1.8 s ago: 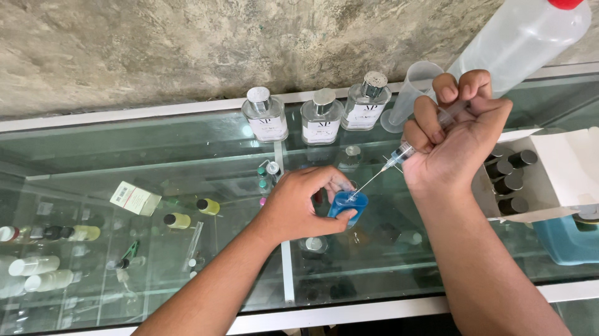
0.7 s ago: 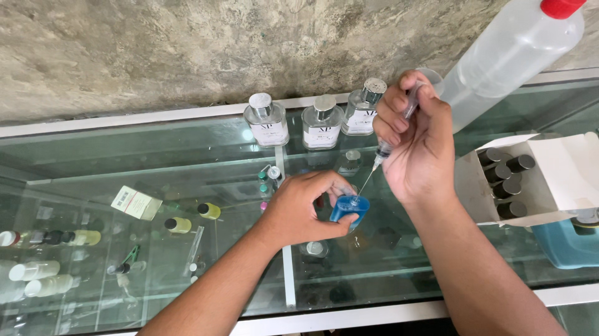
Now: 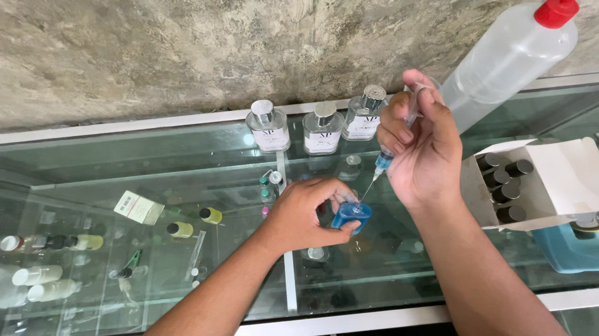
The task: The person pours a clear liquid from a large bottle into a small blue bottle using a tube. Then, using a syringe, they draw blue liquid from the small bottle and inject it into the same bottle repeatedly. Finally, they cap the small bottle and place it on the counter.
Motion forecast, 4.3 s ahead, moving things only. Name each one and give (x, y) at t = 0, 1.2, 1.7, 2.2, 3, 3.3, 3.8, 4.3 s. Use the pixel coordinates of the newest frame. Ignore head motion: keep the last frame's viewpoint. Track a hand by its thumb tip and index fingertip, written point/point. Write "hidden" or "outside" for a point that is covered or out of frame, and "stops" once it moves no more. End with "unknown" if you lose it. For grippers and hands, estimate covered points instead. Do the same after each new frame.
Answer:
clear syringe with needle: (393, 142) (400, 149) (400, 149) (400, 148) (404, 151) (408, 154) (417, 153) (420, 157)
right hand: (425, 95)/(409, 77) (442, 88)/(425, 89) (438, 88)/(428, 83) (448, 85)/(433, 75) (460, 84)/(442, 84) (472, 80)/(450, 86) (501, 78)/(468, 80) (526, 83)/(474, 136)

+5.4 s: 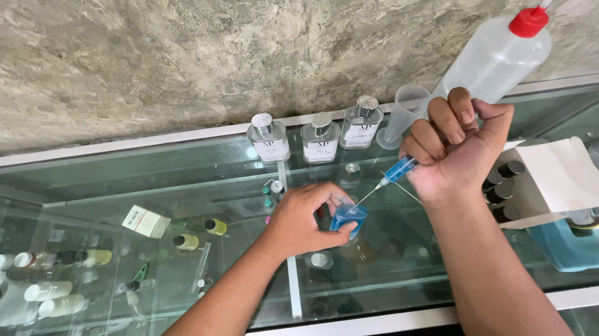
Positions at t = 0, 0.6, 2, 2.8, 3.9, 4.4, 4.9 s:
small blue glass bottle: (348, 219) (347, 217) (349, 221) (359, 253) stops
clear syringe with needle: (416, 158) (414, 159) (503, 240) (388, 279) (405, 242) (418, 256) (419, 251)
left hand: (350, 229)/(348, 207) (350, 227)/(347, 206) (351, 234)/(348, 210) (369, 225)/(396, 237) (406, 203)/(425, 229) (421, 226)/(436, 254) (423, 221)/(445, 248)
right hand: (473, 104)/(467, 127) (465, 112)/(469, 114) (508, 241)/(546, 265) (408, 312)/(432, 298) (399, 276)/(387, 297) (415, 263)/(408, 288) (412, 277)/(405, 307)

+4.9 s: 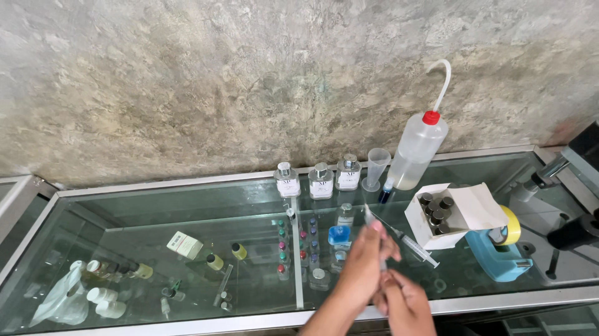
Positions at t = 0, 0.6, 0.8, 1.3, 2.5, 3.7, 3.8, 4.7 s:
small blue glass bottle: (340, 236) (340, 236) (340, 236) (340, 236) (340, 236) (340, 239) (343, 244) (348, 256)
clear syringe with needle: (377, 242) (385, 244) (367, 230) (386, 259) (385, 249) stops
silver spray pump cap: (289, 213) (289, 213) (289, 213) (289, 213) (365, 261) (358, 228) (352, 230) (355, 241)
left hand: (379, 223)/(394, 243) (385, 226)/(397, 247) (367, 212)/(380, 232) (387, 243)/(402, 253) (371, 268)/(370, 253) (351, 246)/(344, 237) (354, 249)/(351, 240) (356, 258)/(358, 240)
right hand: (384, 277)/(379, 299) (389, 269)/(375, 279) (374, 286)/(369, 306) (392, 283)/(383, 303) (384, 268)/(373, 254) (365, 237)/(362, 219) (358, 239)/(355, 218) (353, 248)/(354, 239)

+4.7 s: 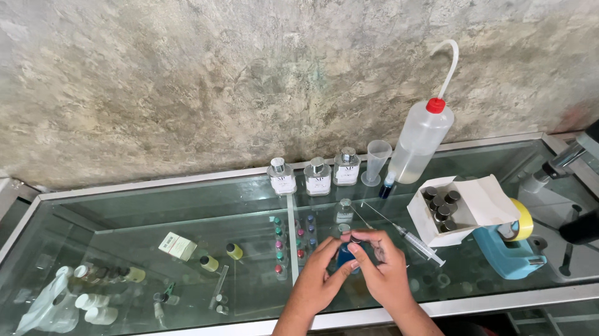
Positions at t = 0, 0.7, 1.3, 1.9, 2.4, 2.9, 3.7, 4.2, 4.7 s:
small blue glass bottle: (347, 256) (346, 256) (348, 257) (343, 246) (343, 248) (342, 247) (341, 248) (355, 249) (411, 213)
silver spray pump cap: (354, 240) (352, 244) (354, 247) (346, 233) (346, 235) (344, 235) (343, 235) (356, 238) (416, 204)
white cardboard box of vials: (443, 213) (443, 213) (443, 213) (443, 213) (443, 213) (454, 203) (460, 199) (462, 200) (466, 200)
left hand: (356, 258)/(357, 237) (356, 259)/(359, 247) (357, 260)/(361, 246) (350, 249)/(346, 238) (350, 252)/(345, 240) (347, 251)/(342, 237) (349, 252)/(342, 240) (361, 256)/(352, 244) (420, 218)/(410, 207)
right hand: (352, 247)/(353, 237) (350, 249)/(351, 242) (357, 249)/(355, 245) (365, 257)/(370, 236) (416, 240)/(463, 211) (438, 223)/(470, 205) (439, 224)/(479, 204) (442, 223)/(484, 207) (450, 224)/(501, 206)

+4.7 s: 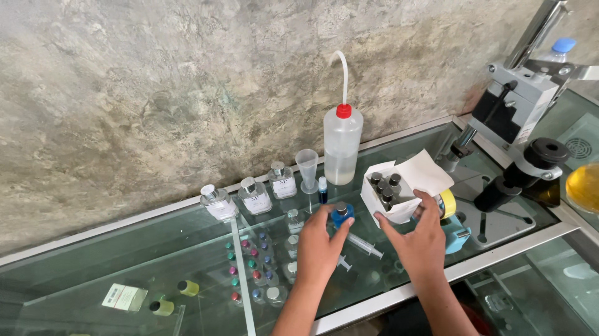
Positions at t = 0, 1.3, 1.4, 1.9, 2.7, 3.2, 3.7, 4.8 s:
small blue glass bottle: (342, 217) (353, 193) stops
clear syringe with needle: (343, 262) (343, 262) (343, 262) (343, 262) (347, 262) (390, 239) (385, 238) (395, 245)
clear syringe with needle: (361, 244) (361, 244) (361, 244) (361, 244) (361, 244) (361, 244) (361, 244) (311, 247)
silver spray pump cap: (342, 207) (355, 184) stops
left hand: (349, 220)/(341, 210) (353, 199)/(346, 191) (352, 201)/(345, 190) (304, 271)/(304, 248) (287, 294)/(268, 264) (289, 294)/(269, 264) (290, 294)/(270, 264) (289, 220)/(309, 228)
right hand: (379, 219)/(417, 194) (379, 219)/(411, 190) (379, 219)/(411, 190) (384, 235)/(429, 198) (371, 277)/(363, 269) (399, 261)/(397, 248) (387, 257)/(387, 244) (316, 267)/(321, 252)

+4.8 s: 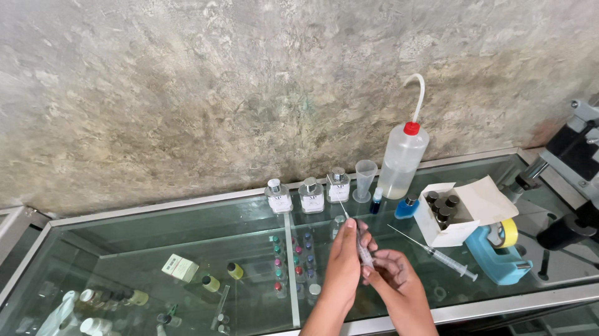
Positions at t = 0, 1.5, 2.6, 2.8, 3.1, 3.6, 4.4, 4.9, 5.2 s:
clear syringe with needle: (363, 250) (372, 236) (357, 226) (370, 236) (365, 234) (359, 233) (348, 234) (388, 261) (389, 257)
left hand: (350, 220)/(367, 231) (366, 217)/(380, 235) (351, 205)/(365, 221) (368, 217)/(377, 234) (362, 215)/(374, 232) (358, 212)/(372, 224) (339, 208)/(349, 223) (294, 218)/(296, 216) (285, 205)/(265, 172)
right hand: (367, 269)/(372, 257) (379, 259)/(372, 264) (369, 274)/(366, 295) (376, 262)/(375, 277) (374, 260)/(374, 277) (367, 263)/(361, 280) (362, 278)/(361, 300) (397, 283)/(411, 295) (399, 278)/(411, 282)

